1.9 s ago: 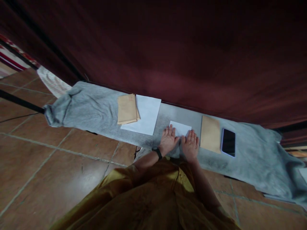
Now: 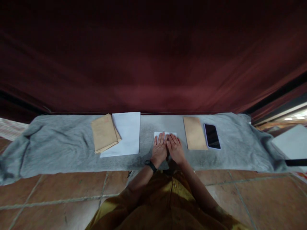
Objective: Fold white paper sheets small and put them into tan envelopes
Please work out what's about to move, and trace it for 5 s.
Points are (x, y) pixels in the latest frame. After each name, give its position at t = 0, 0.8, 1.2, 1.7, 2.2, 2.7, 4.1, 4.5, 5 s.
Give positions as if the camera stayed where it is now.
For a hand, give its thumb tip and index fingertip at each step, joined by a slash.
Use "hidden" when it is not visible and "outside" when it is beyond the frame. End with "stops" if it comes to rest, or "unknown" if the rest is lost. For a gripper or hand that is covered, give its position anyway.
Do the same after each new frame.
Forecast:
left hand: (166, 145)/(168, 136) (169, 144)/(168, 135) (173, 147)/(171, 137) (178, 144)/(178, 136) (172, 144)/(167, 134) (162, 144)/(156, 135) (164, 144)/(159, 134) (164, 144)/(159, 134) (162, 146)/(158, 136)
right hand: (169, 143)/(168, 137) (173, 144)/(174, 135) (172, 154)/(169, 145) (173, 157)/(170, 149) (174, 157)/(171, 147) (174, 155)/(171, 146) (172, 143)/(173, 135) (170, 146)/(172, 137) (172, 147)/(174, 137)

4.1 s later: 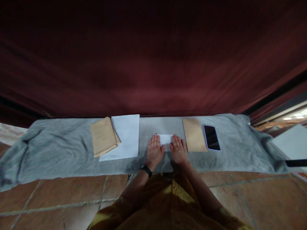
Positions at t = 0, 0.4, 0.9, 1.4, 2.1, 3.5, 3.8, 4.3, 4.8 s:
left hand: (163, 146)/(158, 137) (163, 146)/(158, 137) (161, 148)/(157, 138) (168, 157)/(163, 144) (174, 154)/(171, 144) (162, 147)/(156, 138) stops
right hand: (171, 145)/(172, 136) (169, 148)/(171, 139) (171, 149)/(173, 139) (172, 150)/(173, 139) (175, 162)/(170, 155) (176, 141)/(177, 141) (176, 141)/(176, 140) (176, 136)/(173, 139) (172, 136)/(171, 130)

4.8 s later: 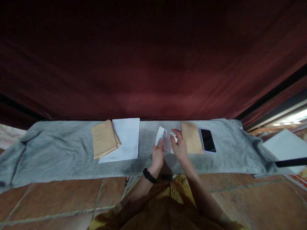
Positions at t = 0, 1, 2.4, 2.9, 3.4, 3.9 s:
folded white paper sheet: (166, 140) (166, 145) stops
right hand: (172, 137)/(170, 132) (174, 145)/(174, 138) (171, 148)/(173, 139) (165, 152)/(166, 143) (168, 152)/(172, 142) (172, 153)/(171, 142)

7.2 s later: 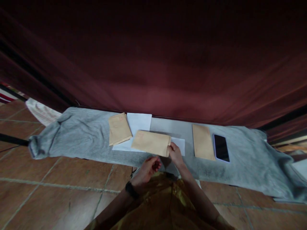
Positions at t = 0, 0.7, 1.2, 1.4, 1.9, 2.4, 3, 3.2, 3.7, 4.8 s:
tan envelope: (151, 143) (154, 149) (155, 150) (155, 150) (154, 151) (155, 149) (159, 152) (158, 150) (150, 145) (149, 146)
right hand: (169, 148)/(166, 149) (173, 152)/(172, 153) (173, 154)/(174, 155) (174, 154)/(175, 153) (173, 153)/(171, 153) (169, 148)/(166, 148) (171, 153)/(169, 153) (176, 148)/(172, 150) (179, 149)/(184, 147) (187, 150)/(187, 152)

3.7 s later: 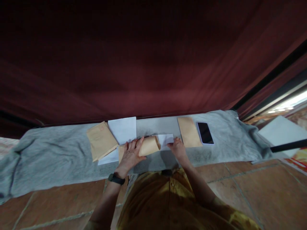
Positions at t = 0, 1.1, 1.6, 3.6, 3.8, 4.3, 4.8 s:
tan envelope: (140, 149) (139, 150) (148, 148) (159, 137) (159, 136) (154, 136) (155, 136)
left hand: (144, 155)/(144, 138) (145, 158)/(142, 139) (152, 158)/(151, 137) (156, 147)/(166, 136) (155, 148)/(148, 137) (164, 148)/(160, 148) (166, 150)/(160, 146)
right hand: (169, 145)/(173, 141) (176, 144)/(176, 146) (167, 143)/(165, 146) (171, 144)/(170, 144) (170, 143)/(169, 141) (166, 142)/(165, 139) (168, 142)/(166, 141)

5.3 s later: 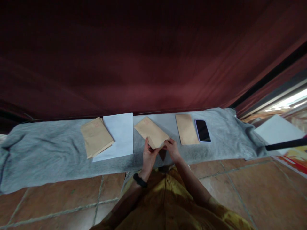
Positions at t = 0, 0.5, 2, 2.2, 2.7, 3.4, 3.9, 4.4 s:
left hand: (161, 147)/(148, 139) (157, 149)/(154, 143) (159, 127)/(155, 119) (160, 130)/(157, 122) (166, 151)/(166, 140) (168, 159)/(167, 148) (167, 159)/(168, 149) (161, 154)/(165, 150)
right hand: (164, 141)/(163, 139) (162, 142)/(164, 143) (165, 144)/(162, 139) (166, 144)/(163, 139) (169, 144)/(165, 141) (151, 138)/(147, 135) (151, 136)/(148, 131) (165, 153)/(161, 144)

